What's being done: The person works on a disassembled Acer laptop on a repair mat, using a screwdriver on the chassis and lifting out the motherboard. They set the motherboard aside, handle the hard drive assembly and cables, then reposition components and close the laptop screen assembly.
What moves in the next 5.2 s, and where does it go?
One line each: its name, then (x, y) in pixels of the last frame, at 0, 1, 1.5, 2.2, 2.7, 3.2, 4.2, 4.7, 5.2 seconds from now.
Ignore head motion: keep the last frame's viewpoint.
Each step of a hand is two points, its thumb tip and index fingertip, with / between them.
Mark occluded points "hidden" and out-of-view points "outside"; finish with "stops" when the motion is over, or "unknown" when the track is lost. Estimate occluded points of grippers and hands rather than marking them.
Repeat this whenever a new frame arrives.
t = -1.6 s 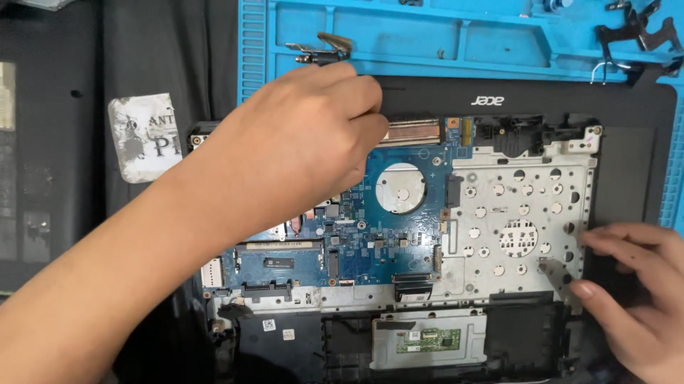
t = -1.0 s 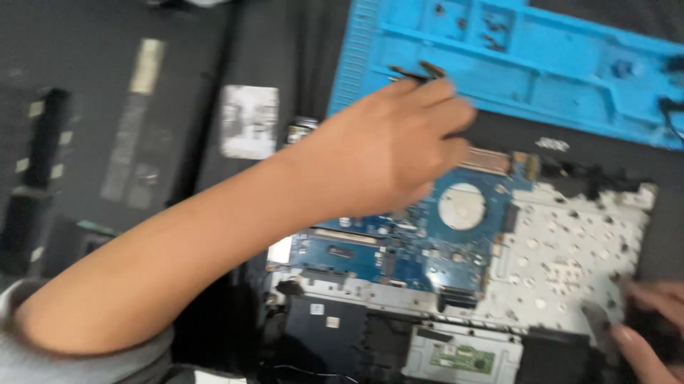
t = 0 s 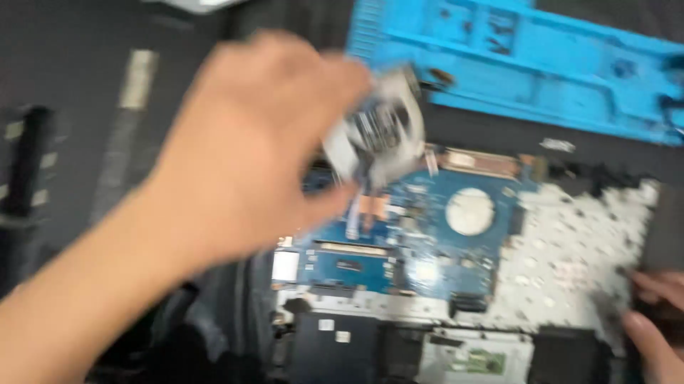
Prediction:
silver laptop cooling fan: (376, 126) (494, 237) (469, 231) (469, 231) (469, 231) (469, 231) (469, 231) (327, 285) (193, 191)
silver optical drive with yellow label: (198, 4) (198, 4) hidden hidden (341, 161) (583, 301) (549, 239) (512, 259) (463, 116)
laptop chassis with blue motherboard: (454, 283) (454, 283) (454, 283) (454, 283) (454, 283) (454, 283) (425, 266) (368, 334) (265, 265)
left hand: (338, 182)/(356, 92) (456, 272)/(487, 208) (327, 112)/(325, 50) (236, 1)/(240, 8) (351, 227)/(374, 196) outside (241, 300)/(246, 236) (203, 316)/(223, 276) outside/(17, 300)
right hand: (616, 320)/(634, 300) (593, 351)/(615, 319) (579, 318)/(592, 290) (592, 339)/(615, 314) (634, 365)/(672, 333) outside (620, 336)/(634, 287) unknown

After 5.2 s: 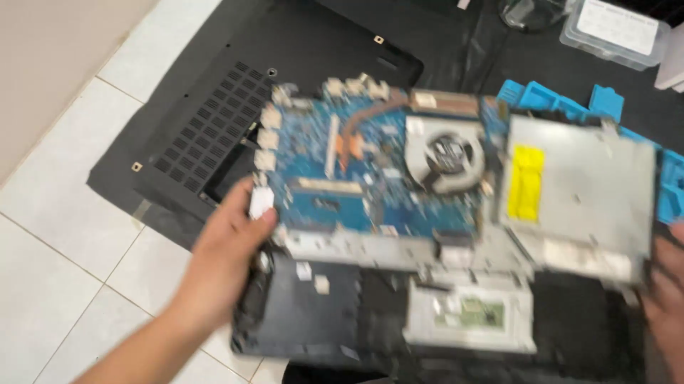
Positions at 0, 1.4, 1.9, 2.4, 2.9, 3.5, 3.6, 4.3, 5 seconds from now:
silver laptop cooling fan: (445, 155) (233, 58) stops
silver optical drive with yellow label: (577, 194) (318, 41) (318, 41) hidden hidden hidden hidden hidden hidden
laptop chassis with blue motherboard: (444, 226) (257, 110) (290, 109) stops
black Acer screen bezel: (628, 316) (628, 316) (628, 316) (628, 316) (599, 285) (591, 287) (591, 287) (585, 290) (593, 293)
left hand: (275, 209)/(290, 180) (124, 250)/(113, 215) (319, 309)/(332, 275) (511, 374)/(526, 338) outside/(592, 361) outside/(566, 364) outside/(565, 364) outside/(579, 368) outside/(583, 375)
right hand: (666, 260)/(657, 235) (364, 11)/outside (650, 325)/outside outside outside outside outside outside outside

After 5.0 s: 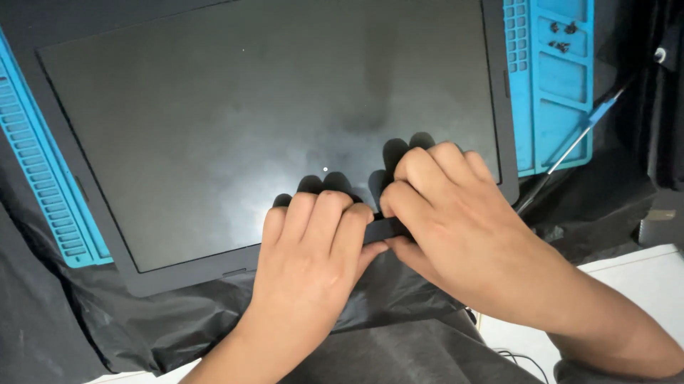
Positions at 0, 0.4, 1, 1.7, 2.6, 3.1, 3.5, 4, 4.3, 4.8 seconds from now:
black Acer screen bezel: (283, 123) (278, 119) (289, 132) (244, 118) (32, 143) (13, 179) (158, 146) (175, 147) (210, 140) (222, 129)
left hand: (380, 249)/(366, 212) (386, 250)/(358, 220) (364, 265)/(360, 213) (157, 301)/(75, 242) (127, 306)/(33, 245) (127, 305)/(27, 242) (147, 307)/(83, 247) (144, 309)/(83, 245) (154, 303)/(98, 243) (161, 294)/(94, 239)
right hand: (396, 246)/(391, 213) (408, 251)/(407, 212) (416, 258)/(438, 211) (325, 268)/(333, 232) (166, 296)/(146, 275) (137, 310)/(115, 283) (82, 212)/(110, 218) (50, 163)/(76, 170) (15, 120)/(37, 140) outside/(23, 134)

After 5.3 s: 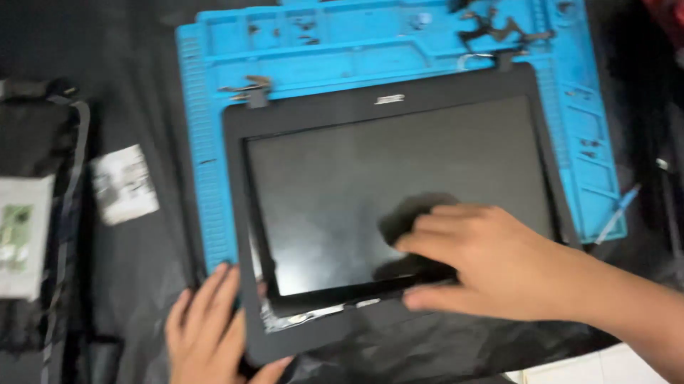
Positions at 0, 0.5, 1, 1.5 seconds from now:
black Acer screen bezel: (401, 208) (412, 206) (434, 210) (466, 216)
left hand: (275, 341)/(249, 292) (296, 281)/(301, 256) (512, 259)/(520, 181) (535, 200)/(534, 113)
right hand: (413, 296)/(406, 246) (544, 314)/(561, 271) (550, 324)/(562, 275) (585, 332)/(588, 270)

